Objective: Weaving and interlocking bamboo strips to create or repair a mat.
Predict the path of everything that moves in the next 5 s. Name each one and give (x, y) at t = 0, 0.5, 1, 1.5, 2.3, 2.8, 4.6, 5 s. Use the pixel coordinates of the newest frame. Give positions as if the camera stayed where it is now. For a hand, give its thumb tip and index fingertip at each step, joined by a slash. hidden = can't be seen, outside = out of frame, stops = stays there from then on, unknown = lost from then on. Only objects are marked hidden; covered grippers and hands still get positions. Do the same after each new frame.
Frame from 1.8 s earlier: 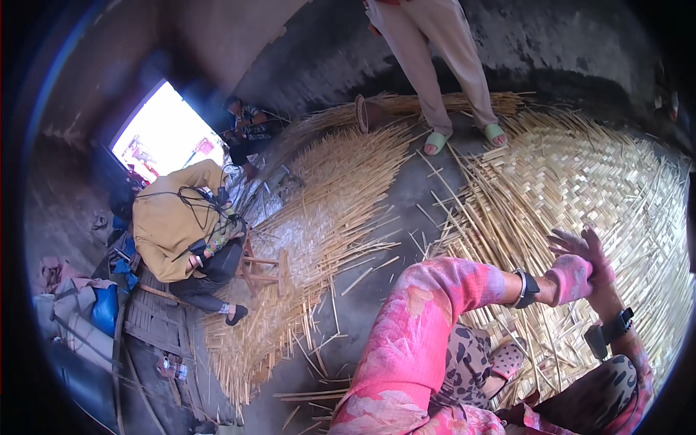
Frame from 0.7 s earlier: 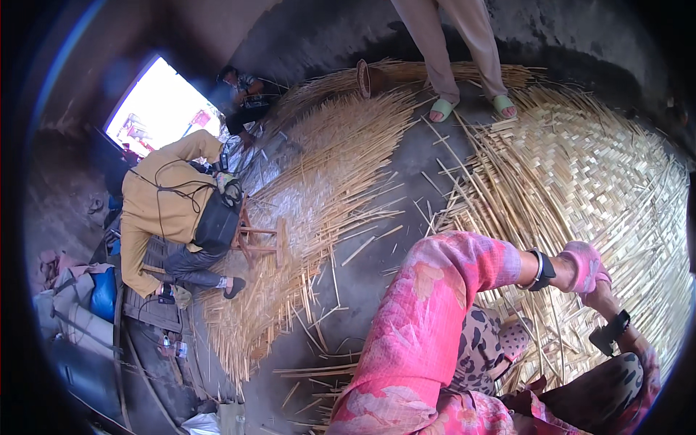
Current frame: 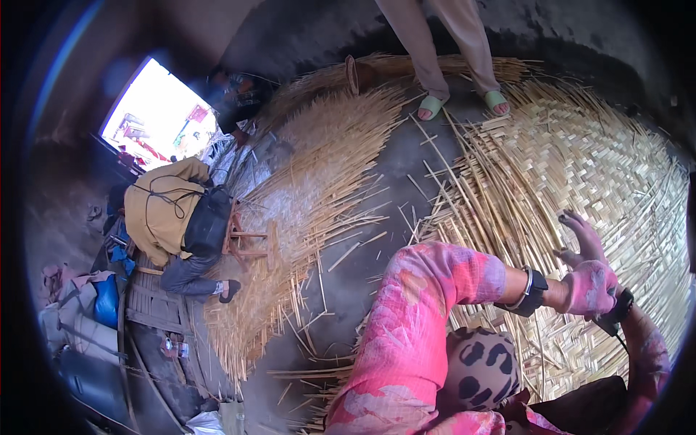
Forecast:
left hand: (590, 302)/(596, 286) (574, 249)/(562, 237) (572, 250)/(566, 240) (581, 279)/(584, 276) (585, 333)/(584, 334) (563, 338)/(560, 340) (599, 432)/(592, 432) (601, 419)/(595, 418)
right hand: (560, 248)/(565, 217) (576, 196)/(557, 186) (575, 198)/(564, 187) (565, 248)/(562, 222) (553, 310)/(560, 286) outside outside unknown

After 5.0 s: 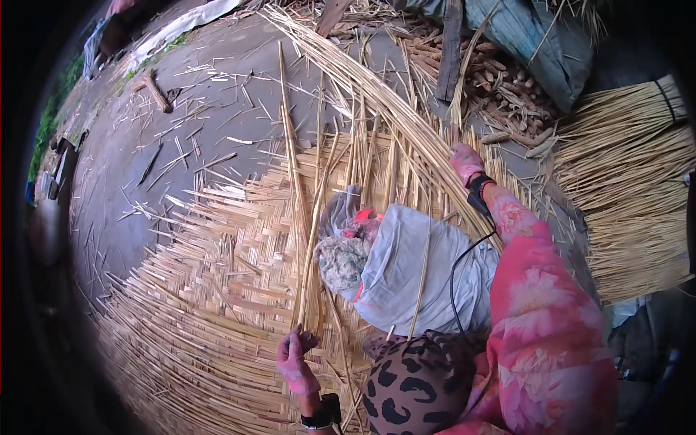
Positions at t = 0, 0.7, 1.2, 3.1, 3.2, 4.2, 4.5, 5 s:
left hand: (293, 336)/(299, 329) (304, 331)/(308, 324) (299, 327)/(303, 318) (286, 384)/(288, 375) (286, 387)/(286, 378) (290, 387)/(289, 380) (286, 389)/(282, 382) (287, 388)/(284, 383)
right hand: (453, 153)/(454, 152) (468, 160)/(468, 160) (444, 130)/(446, 128) (290, 350)/(290, 350) (291, 347)/(291, 347) (293, 358)/(295, 359) (294, 362)/(293, 358) (290, 369)/(291, 364)

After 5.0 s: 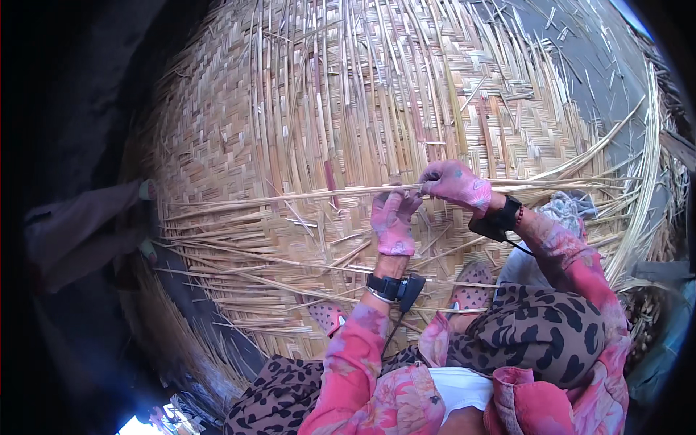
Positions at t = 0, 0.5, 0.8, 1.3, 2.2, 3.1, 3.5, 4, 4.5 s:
long flat bamboo strip: (332, 194) (326, 195) (324, 194) (345, 198) (331, 197) (329, 204) (308, 205) (251, 206) (251, 206)
greenish bamboo strips: hidden hidden hidden hidden hidden hidden hidden (548, 72) (511, 82)
left hand: (390, 189)/(390, 183) (391, 183)/(394, 175) (393, 183)/(398, 184) (396, 185)/(395, 191) (383, 180)/(383, 172) (366, 181)/(364, 165) (346, 176)/(344, 163) (363, 153)/(361, 152) (381, 153)/(375, 149)
right hand: (423, 189)/(424, 187) (428, 194)/(424, 192) (430, 188)/(424, 186) (425, 191)/(421, 190) (433, 189)/(432, 182) (428, 202)/(427, 186) (426, 209)/(428, 207) (541, 93)/(529, 87) (506, 102)/(494, 100)

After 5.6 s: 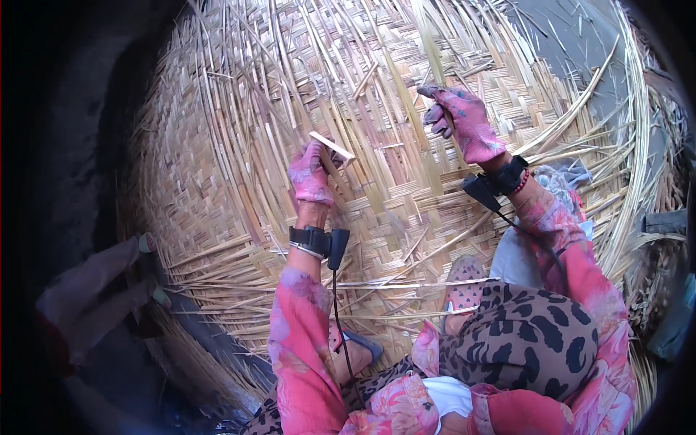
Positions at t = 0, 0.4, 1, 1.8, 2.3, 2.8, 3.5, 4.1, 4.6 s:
long flat bamboo strip: (226, 250) (226, 250) (226, 250) (226, 250) (300, 211) (275, 228) (247, 231) (236, 245) (255, 234)
short bamboo piece: (332, 146) (349, 139) hidden hidden hidden hidden (442, 145) (438, 137) (420, 148)
bunch of partly woven bamboo strips: (296, 114) (306, 123) (331, 114) (358, 98) (324, 156) hidden hidden hidden hidden
greenish bamboo strips: (433, 63) (424, 72) (419, 78) (397, 95) (397, 104) hidden hidden hidden hidden
left hand: (315, 138)/(323, 139) (350, 159)/(358, 162) (369, 154)/(376, 151) (367, 142)/(377, 129) (279, 214)/(272, 204) (322, 198)/(315, 195) (311, 201)/(305, 203) (318, 197)/(312, 197) (309, 201)/(304, 203)
right hand: (441, 88)/(423, 89) (435, 99)/(418, 100) (438, 111)/(421, 106) (394, 151)/(394, 149) (445, 167)/(446, 164) (436, 162)/(438, 158) (468, 154)/(472, 151) (466, 149)/(466, 148) (460, 156)/(457, 151)

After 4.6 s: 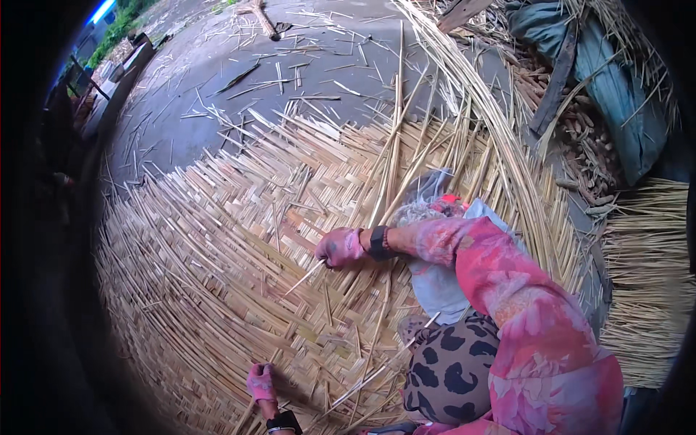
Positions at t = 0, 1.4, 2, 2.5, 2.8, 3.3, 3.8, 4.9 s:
stuffed white sack: (440, 272) (440, 272) (440, 272) (440, 272) (440, 272) (440, 272) (445, 286) (605, 353)
long flat bamboo strip: (248, 411) (241, 409) (244, 413) (247, 404) (243, 420) (267, 378) (287, 370) hidden
short bamboo piece: (304, 278) (298, 280) (307, 321) stops
left hand: (267, 367)/(265, 370) (266, 359)/(262, 366) (280, 370)/(270, 367) outside outside (260, 398)/(256, 390) (272, 389)/(267, 374) unknown
right hand: (328, 264)/(324, 263) (317, 275)/(320, 271) (315, 321)/(306, 320) (314, 316)/(310, 313) (268, 372)/(266, 375) (419, 209)/(419, 196) (435, 255)/(427, 216) unknown

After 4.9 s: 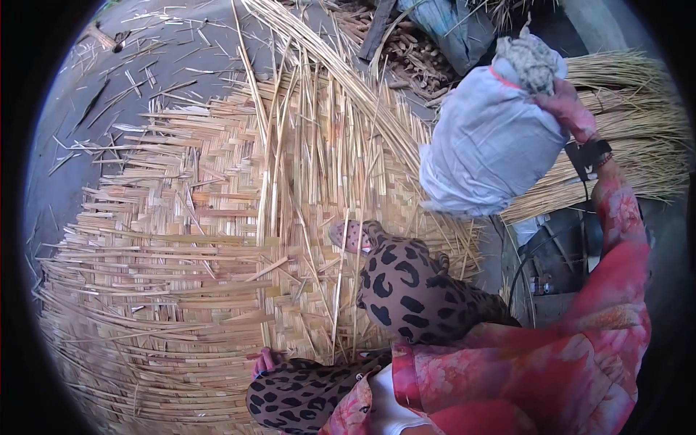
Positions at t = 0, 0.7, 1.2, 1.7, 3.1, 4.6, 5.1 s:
stuffed white sack: (495, 136) (390, 304) (375, 318) stops
long flat bamboo strip: hidden (269, 344) (275, 375) (263, 400) hidden hidden hidden
bunch of pale bamboo strips: hidden hidden hidden hidden (199, 330) (209, 311) (207, 348)
right hand: (535, 95)/(529, 76) (421, 237)/(420, 227) (319, 96)/(301, 100) unknown

